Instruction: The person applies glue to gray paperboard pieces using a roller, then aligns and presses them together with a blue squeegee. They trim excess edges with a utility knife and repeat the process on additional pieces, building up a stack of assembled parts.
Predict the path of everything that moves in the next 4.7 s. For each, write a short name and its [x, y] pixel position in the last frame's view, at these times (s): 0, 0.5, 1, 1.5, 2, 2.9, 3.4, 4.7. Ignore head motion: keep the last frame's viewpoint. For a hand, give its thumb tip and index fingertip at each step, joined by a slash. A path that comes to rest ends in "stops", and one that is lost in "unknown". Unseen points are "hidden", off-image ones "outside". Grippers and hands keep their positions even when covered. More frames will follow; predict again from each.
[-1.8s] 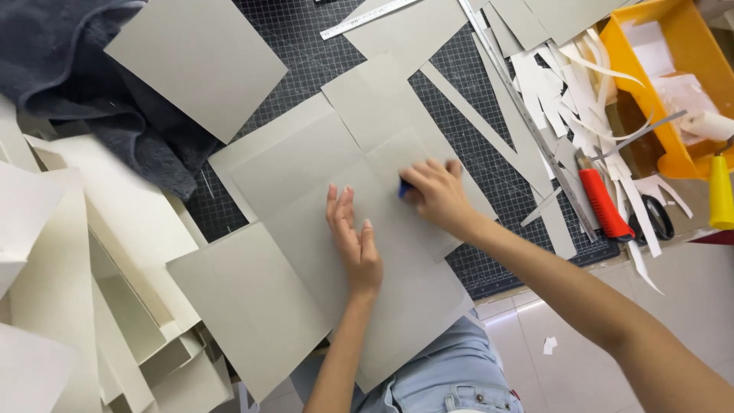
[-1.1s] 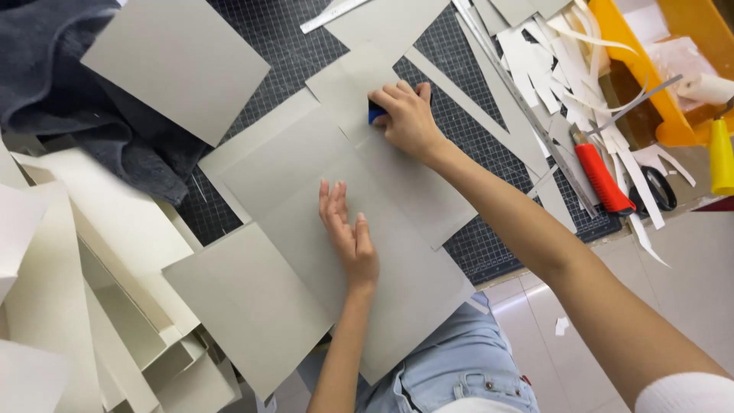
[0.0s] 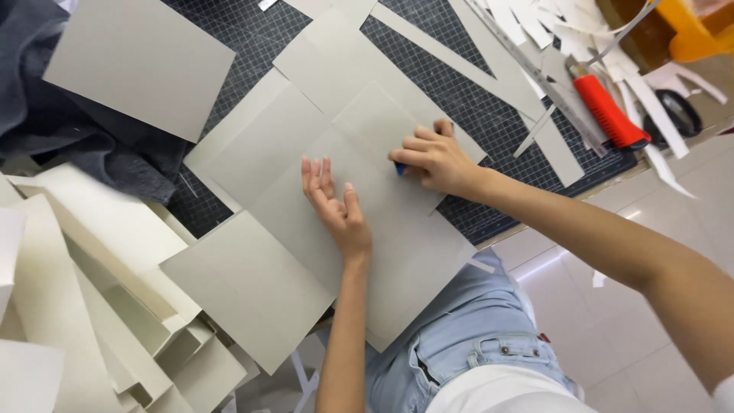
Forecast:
blue squeegee: [403, 166] [426, 195] [343, 125] [411, 197] [317, 65] [523, 67] stops
red utility knife: [604, 108] [604, 108] [604, 108] [604, 108] [604, 108] [604, 108] [608, 93] [417, 206]
cross-shaped gray paperboard assembly: [325, 193] [332, 190] [330, 188] [334, 195] [327, 198] [427, 286] hidden [367, 106]
left hand: [349, 187]/[316, 162] [350, 187]/[316, 161] [349, 185]/[320, 159] [349, 185]/[317, 160] [390, 222]/[377, 192] [294, 335]/[263, 302] unknown
right hand: [395, 170]/[395, 161] [422, 203]/[422, 192] [346, 126]/[338, 119] [403, 197]/[399, 188] [324, 71]/[306, 52] [546, 137]/[550, 111] [590, 119]/[629, 94] [435, 228]/[414, 202]

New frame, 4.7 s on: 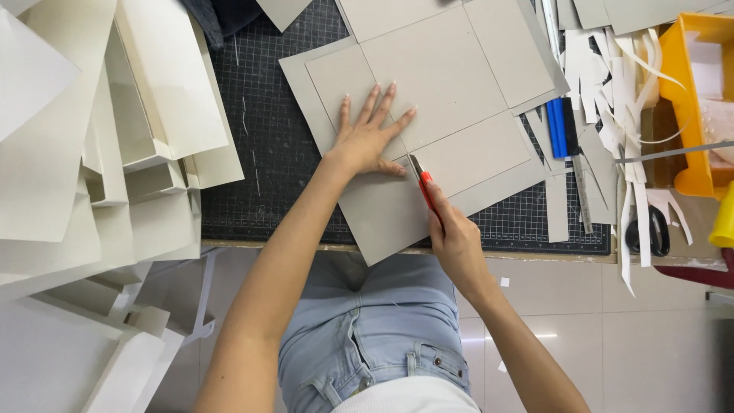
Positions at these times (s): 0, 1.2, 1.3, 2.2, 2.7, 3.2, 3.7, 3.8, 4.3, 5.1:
red utility knife: [427, 187] [428, 188] [434, 200] [470, 189] [474, 144] [521, 182] [527, 164] [512, 177] [475, 178] [462, 201]
cross-shaped gray paperboard assembly: [434, 78] [431, 87] [431, 89] [437, 82] [447, 79] [465, 79] [452, 75] [433, 78] [406, 76] [393, 79]
gray paper corner offcut: hidden hidden hidden [397, 214] [391, 225] [248, 107] [270, 81] stops
left hand: [404, 177]/[414, 113] [404, 178]/[410, 105] [404, 178]/[410, 106] [381, 269]/[417, 204] [365, 251]/[383, 241] [270, 161]/[290, 117] [454, 173]/[462, 138] [455, 166]/[457, 128] [439, 198]/[447, 126] [436, 198]/[444, 125]
right hand: [431, 215]/[427, 182] [452, 226]/[428, 189] [455, 238]/[433, 200] [457, 199]/[474, 174] [443, 178]/[481, 153] [500, 199]/[514, 202] [507, 188]/[524, 173] [495, 198]/[511, 180] [468, 196]/[477, 164] [459, 228]/[460, 190]

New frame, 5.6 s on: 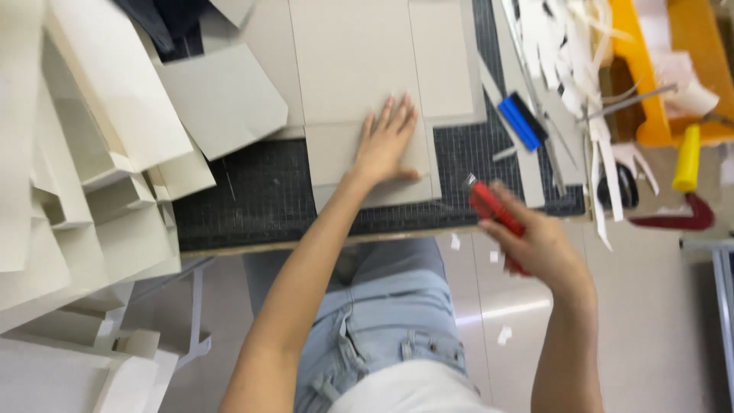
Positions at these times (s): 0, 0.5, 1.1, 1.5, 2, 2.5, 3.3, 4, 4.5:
red utility knife: [493, 215] [506, 39] [456, 167] [384, 182] [376, 176] [381, 175] [474, 189] [470, 153] [462, 156]
cross-shaped gray paperboard assembly: [358, 60] [363, 69] [391, 72] [385, 70] [382, 69] [377, 69] [384, 73] [372, 72] [363, 79]
left hand: [419, 182]/[416, 111] [362, 222]/[373, 200] [334, 129]/[347, 104] [367, 166]/[371, 112] [366, 166]/[372, 110] [365, 164]/[367, 103] [355, 192]/[364, 124] [359, 163]/[366, 144] [431, 181]/[428, 126]
right hand: [476, 219]/[476, 194] [471, 72]/[494, 62] [432, 196]/[457, 177] [390, 202]/[381, 171] [387, 206]/[377, 175] [404, 205]/[380, 171] [473, 198]/[475, 167] [456, 177]/[470, 158] [457, 176]/[461, 141]

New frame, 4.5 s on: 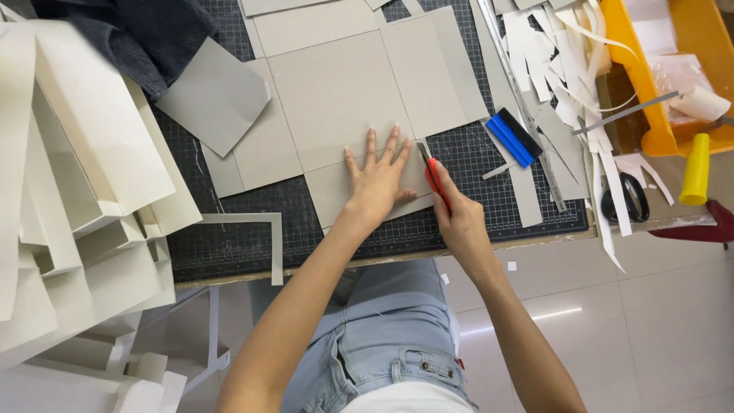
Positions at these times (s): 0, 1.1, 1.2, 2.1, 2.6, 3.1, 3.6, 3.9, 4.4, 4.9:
red utility knife: [434, 174] [435, 191] [440, 212] [437, 196] [441, 211] [483, 240] [527, 196] [487, 192] [464, 82] [461, 103]
cross-shaped gray paperboard assembly: [339, 101] [339, 99] [335, 101] [335, 98] [337, 99] [339, 99] [346, 97] [345, 95] [330, 84] [328, 78]
left hand: [414, 197]/[409, 142] [415, 195]/[408, 139] [415, 194]/[408, 140] [411, 196]/[422, 153] [412, 195]/[422, 152] [410, 194]/[419, 148] [341, 239]/[351, 185] [332, 228]/[346, 183] [412, 192]/[407, 153] [398, 169]/[429, 102]
right hand: [430, 195]/[431, 160] [443, 219]/[433, 183] [449, 240]/[439, 201] [448, 221]/[438, 184] [451, 239]/[440, 200] [476, 253]/[464, 218] [511, 207]/[525, 177] [472, 202]/[477, 194] [446, 96]/[453, 95] [443, 116]/[470, 87]

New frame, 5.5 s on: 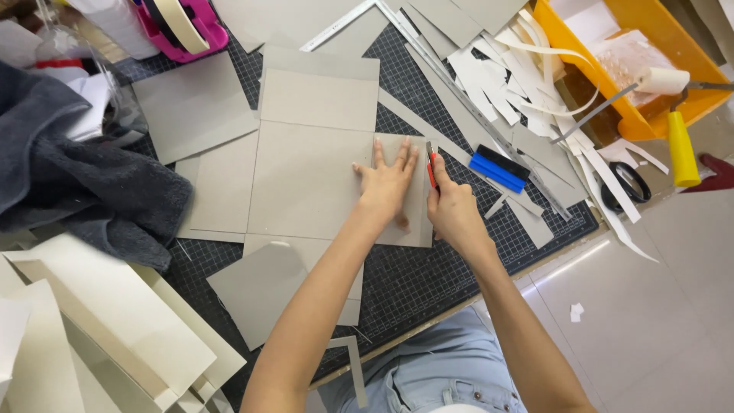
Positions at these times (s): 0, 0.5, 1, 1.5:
red utility knife: [432, 170] [459, 201] [429, 194] [425, 230]
left hand: [394, 229]/[418, 153] [391, 226]/[417, 155] [388, 225]/[417, 155] [409, 232]/[415, 150]
right hand: [433, 194]/[433, 160] [448, 214]/[454, 178] [424, 216]/[425, 176] [424, 249]/[428, 209]

